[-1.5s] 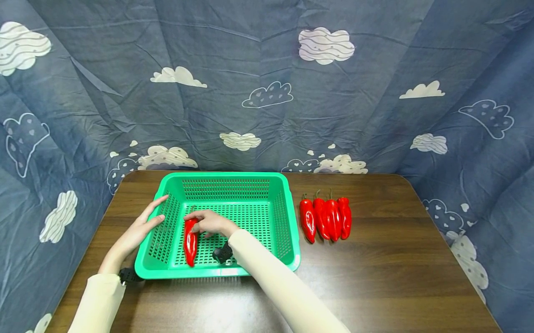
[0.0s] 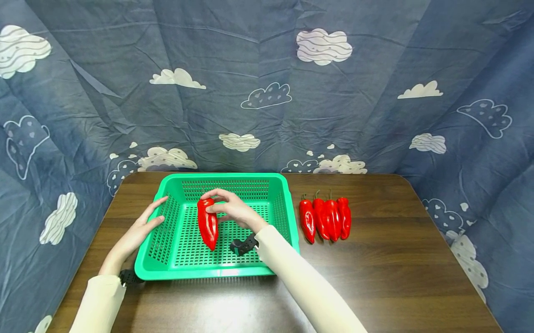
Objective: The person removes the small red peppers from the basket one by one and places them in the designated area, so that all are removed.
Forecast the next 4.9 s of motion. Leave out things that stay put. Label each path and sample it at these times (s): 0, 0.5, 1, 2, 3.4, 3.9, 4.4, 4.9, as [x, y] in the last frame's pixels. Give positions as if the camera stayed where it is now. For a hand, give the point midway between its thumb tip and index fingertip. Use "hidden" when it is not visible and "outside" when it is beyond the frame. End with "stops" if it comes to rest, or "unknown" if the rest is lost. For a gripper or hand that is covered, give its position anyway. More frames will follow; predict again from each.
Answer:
small red pepper: [208, 224] [223, 217] [241, 212] [274, 207] [314, 207] [326, 210] [336, 212] [345, 216]
right hand: [213, 203] [227, 197] [246, 193] [281, 188] [322, 187] [334, 190] [344, 193] [353, 197]

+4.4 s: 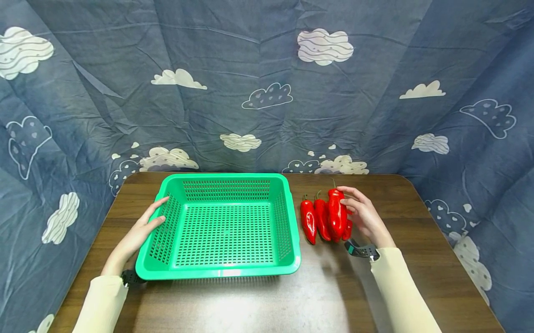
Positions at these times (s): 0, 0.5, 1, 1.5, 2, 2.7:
small red pepper: [337, 213] [346, 216] [353, 218] [359, 220] stops
right hand: [346, 194] [354, 198] [360, 200] [367, 202] [372, 202] [367, 202]

